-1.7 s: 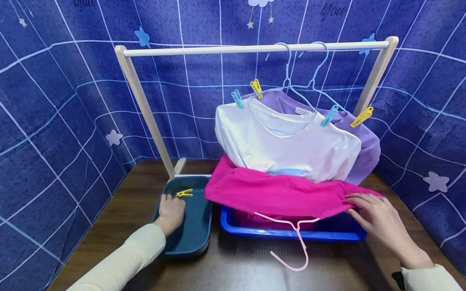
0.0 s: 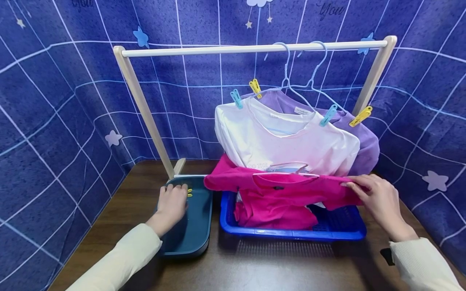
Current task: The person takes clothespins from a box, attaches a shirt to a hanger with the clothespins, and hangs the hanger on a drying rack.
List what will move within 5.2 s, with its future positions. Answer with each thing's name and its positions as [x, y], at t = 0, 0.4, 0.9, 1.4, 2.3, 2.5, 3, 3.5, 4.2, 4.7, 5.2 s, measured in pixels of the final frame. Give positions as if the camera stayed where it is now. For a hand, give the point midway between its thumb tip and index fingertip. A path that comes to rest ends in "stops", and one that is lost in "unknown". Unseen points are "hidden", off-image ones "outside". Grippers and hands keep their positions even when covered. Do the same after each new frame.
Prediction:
pink hanger: [297, 171] [298, 165] [296, 157] [296, 153] [295, 150] stops
yellow clothespin: hidden hidden [191, 172] [204, 161] [230, 159] [233, 160] [238, 160] stops
left hand: [181, 197] [183, 189] [188, 172] [200, 162] [221, 157] [224, 157] [229, 157] [229, 158] [230, 159] [231, 158] [224, 158]
right hand: [344, 183] [342, 177] [340, 173] [341, 170] [340, 169] [340, 169] [340, 169] [340, 169] [340, 169] [348, 169] [353, 170]

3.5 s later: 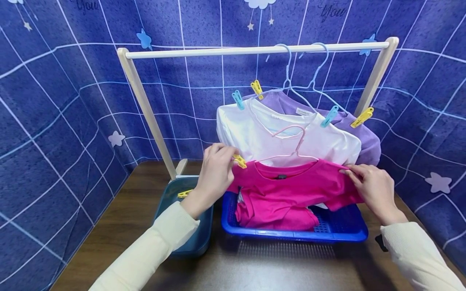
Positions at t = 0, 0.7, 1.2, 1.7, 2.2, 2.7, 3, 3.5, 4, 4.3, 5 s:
left hand: [231, 158] [231, 160] [233, 158] [226, 159] [197, 166] [188, 184] [187, 189] [187, 191] [189, 193] stops
right hand: [342, 170] [342, 170] [350, 170] [354, 171] stops

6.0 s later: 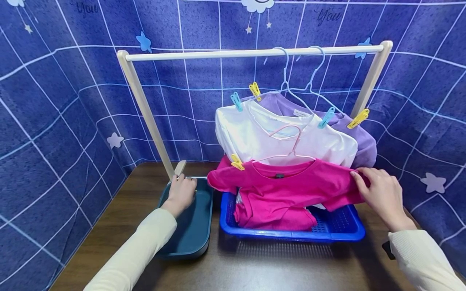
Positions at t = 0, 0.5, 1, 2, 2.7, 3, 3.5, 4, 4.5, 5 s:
yellow clothespin: hidden hidden [203, 158] [243, 147] [292, 168] [308, 171] [333, 171] hidden hidden hidden
left hand: [189, 188] [195, 177] [200, 159] [240, 147] [288, 169] [305, 172] [330, 168] [332, 165] stops

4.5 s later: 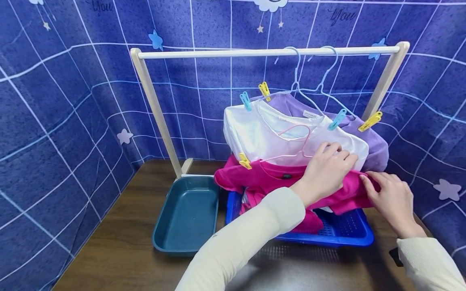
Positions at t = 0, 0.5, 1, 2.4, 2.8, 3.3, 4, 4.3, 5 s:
magenta T-shirt: [286, 186] [286, 186] [285, 186] hidden [287, 193] [287, 193] [287, 192] [285, 191] [280, 179]
pink hanger: [302, 150] [303, 151] [303, 150] hidden [303, 151] [303, 151] [302, 151] [299, 147] [287, 122]
yellow clothespin: [245, 162] [245, 162] [245, 162] [245, 162] [245, 162] [245, 162] [244, 161] [241, 159] [226, 138]
yellow clothespin: hidden hidden [347, 162] [343, 164] [343, 164] [343, 164] [343, 165] [343, 162] [337, 142]
left hand: [343, 164] [343, 168] [335, 164] [262, 167] [238, 163] [225, 168] [220, 171] [217, 168] [201, 149]

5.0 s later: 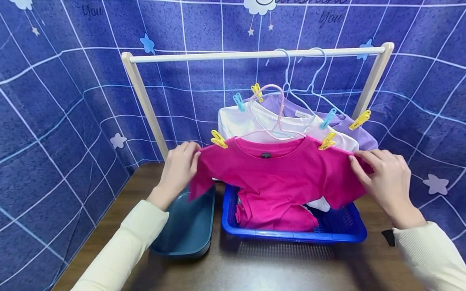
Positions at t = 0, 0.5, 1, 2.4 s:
magenta T-shirt: [273, 179] [266, 164] [259, 156] [259, 161]
pink hanger: [279, 122] [265, 89] [257, 73] [252, 85]
yellow clothespin: [219, 139] [207, 112] [201, 95] [208, 105]
yellow clothespin: [328, 141] [317, 110] [304, 92] [295, 103]
left hand: [195, 151] [182, 128] [176, 111] [188, 122]
right hand: [349, 156] [342, 129] [329, 112] [322, 124]

